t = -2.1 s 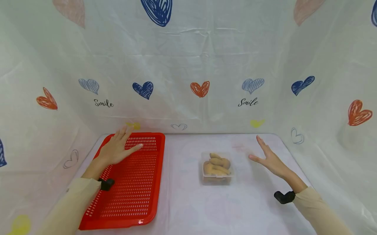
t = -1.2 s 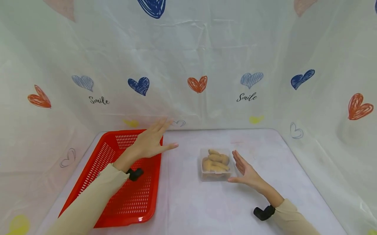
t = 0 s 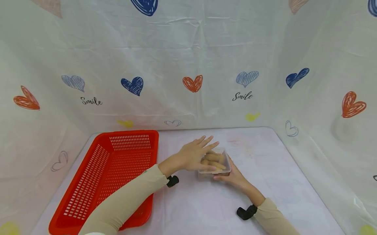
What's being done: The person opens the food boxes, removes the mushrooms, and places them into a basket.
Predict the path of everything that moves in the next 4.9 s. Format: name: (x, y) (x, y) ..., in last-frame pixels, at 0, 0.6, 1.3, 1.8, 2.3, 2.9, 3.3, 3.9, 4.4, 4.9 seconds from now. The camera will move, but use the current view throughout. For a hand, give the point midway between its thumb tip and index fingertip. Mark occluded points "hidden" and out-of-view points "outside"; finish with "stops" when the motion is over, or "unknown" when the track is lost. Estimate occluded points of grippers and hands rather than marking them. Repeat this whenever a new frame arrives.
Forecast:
left hand: (216, 157) (220, 167) (221, 168) (222, 169) (221, 168) (221, 165) (220, 158) (210, 138) (201, 126) (195, 127)

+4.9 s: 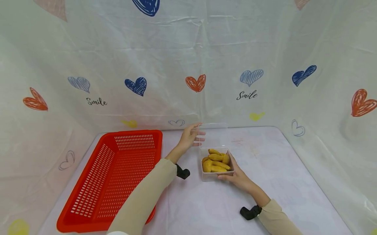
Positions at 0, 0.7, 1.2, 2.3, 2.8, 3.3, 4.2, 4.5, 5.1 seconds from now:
left hand: (199, 126) (196, 137) (197, 143) (197, 139) (206, 139) (215, 152) (216, 158) stops

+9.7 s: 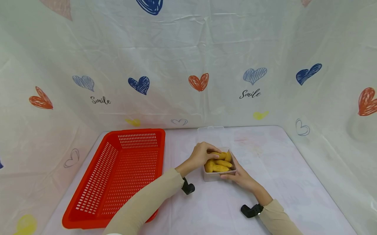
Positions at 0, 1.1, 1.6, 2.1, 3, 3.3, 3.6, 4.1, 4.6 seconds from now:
yellow mushroom: (222, 155) (220, 149) (212, 139) (189, 130) (147, 135) (140, 144) (139, 151) stops
left hand: (220, 156) (217, 148) (207, 138) (184, 130) (141, 136) (134, 145) (133, 151) (131, 153) (140, 136)

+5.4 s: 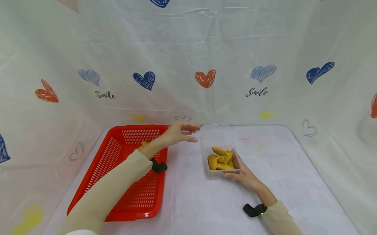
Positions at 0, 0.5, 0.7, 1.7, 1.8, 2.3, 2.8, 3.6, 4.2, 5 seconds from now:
yellow mushroom: (223, 159) (223, 159) (223, 159) (225, 158) (225, 157) (226, 157) (229, 154) (225, 143) (201, 133) (161, 131)
left hand: (197, 134) (219, 151) (223, 155) (225, 158) (225, 158) (225, 156) (228, 153) (223, 140) (197, 130) (155, 128)

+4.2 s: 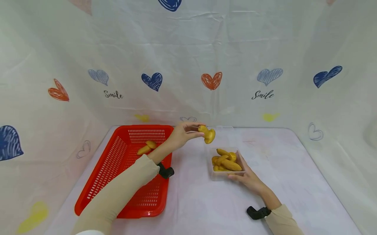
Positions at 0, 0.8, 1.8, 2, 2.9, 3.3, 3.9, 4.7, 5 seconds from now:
yellow mushroom: (207, 134) (167, 131) (155, 152) (152, 153) stops
left hand: (203, 131) (161, 128) (148, 150) (145, 153) (141, 158) (149, 141) (195, 136) (233, 158) (234, 165)

